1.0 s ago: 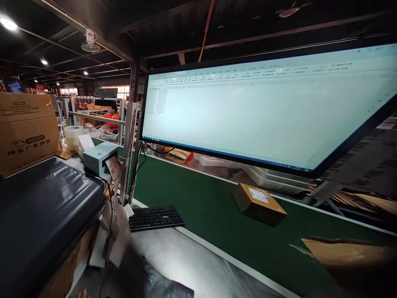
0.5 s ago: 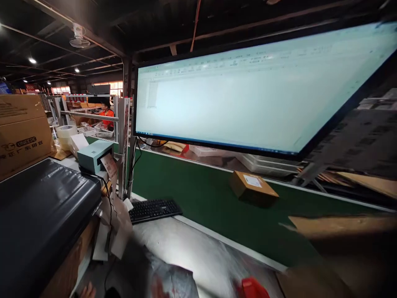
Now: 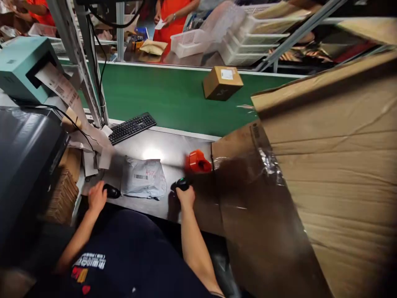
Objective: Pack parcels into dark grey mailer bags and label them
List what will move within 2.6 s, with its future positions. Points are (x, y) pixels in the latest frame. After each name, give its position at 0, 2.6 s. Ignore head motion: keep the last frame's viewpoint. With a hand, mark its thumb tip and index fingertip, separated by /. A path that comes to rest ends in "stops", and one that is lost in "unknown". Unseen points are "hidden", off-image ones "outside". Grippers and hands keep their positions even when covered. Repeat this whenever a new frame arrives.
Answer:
light grey plastic parcel with barcode: (144, 178) (169, 175)
left hand: (104, 190)/(104, 182) (158, 162)/(149, 160)
right hand: (177, 188)/(183, 185) (186, 190)/(189, 191)

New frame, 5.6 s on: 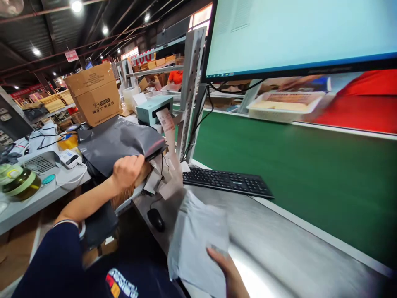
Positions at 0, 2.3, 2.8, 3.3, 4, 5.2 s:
dark grey mailer bag: (121, 141) (253, 246) (237, 249) (237, 262) (239, 263) (235, 262)
left hand: (139, 161)/(139, 162) (184, 222)/(192, 206) (179, 229)/(187, 220) (176, 251)/(171, 245) (175, 259)/(169, 255) (163, 243)/(161, 242)

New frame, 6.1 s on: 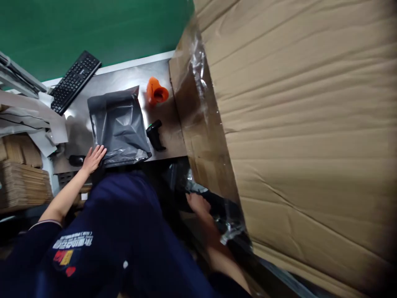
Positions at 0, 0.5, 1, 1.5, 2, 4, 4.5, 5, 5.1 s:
dark grey mailer bag: (119, 128) (117, 128) (116, 138) (114, 132) (113, 130) (116, 124) (116, 124) (118, 130) (114, 129)
left hand: (97, 158)/(105, 150) (93, 161)/(103, 149) (95, 159)/(93, 163) (88, 134)/(92, 138) (106, 133)/(102, 123) outside outside outside (32, 81)/(35, 84)
right hand: (181, 185)/(181, 188) (150, 146)/(136, 142) (144, 151)/(144, 152) (140, 123)/(141, 129) (120, 129)/(121, 120) unknown

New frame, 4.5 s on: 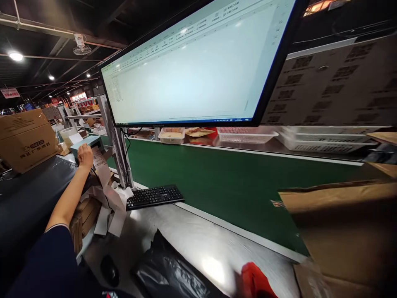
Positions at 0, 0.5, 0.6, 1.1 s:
dark grey mailer bag: (174, 273) (173, 284) (170, 278) (171, 272)
white shipping label: hidden (122, 166) (139, 183) (174, 286)
left hand: (89, 150)/(92, 148) (125, 173)/(127, 175) (145, 202)/(145, 204) (161, 267)/(154, 268)

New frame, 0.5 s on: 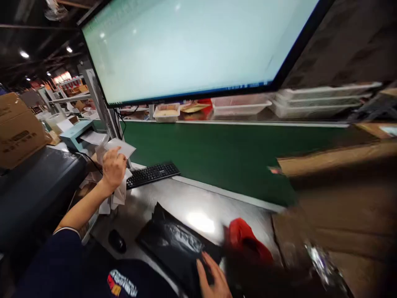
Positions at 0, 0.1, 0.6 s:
dark grey mailer bag: (177, 247) (174, 243) (175, 238)
white shipping label: (119, 150) (140, 166) (179, 249)
left hand: (124, 157)/(125, 158) (148, 184)/(148, 185) (166, 236)/(159, 237)
right hand: (197, 258)/(197, 252) (188, 248)/(190, 239) (194, 262)/(195, 271)

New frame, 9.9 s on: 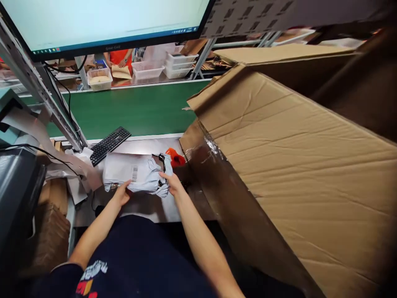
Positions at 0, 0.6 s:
crumpled whitish plastic parcel: (136, 173) (141, 181)
left hand: (132, 181)/(131, 179) (120, 204)/(119, 201)
right hand: (158, 174)/(158, 170) (145, 161)/(146, 157)

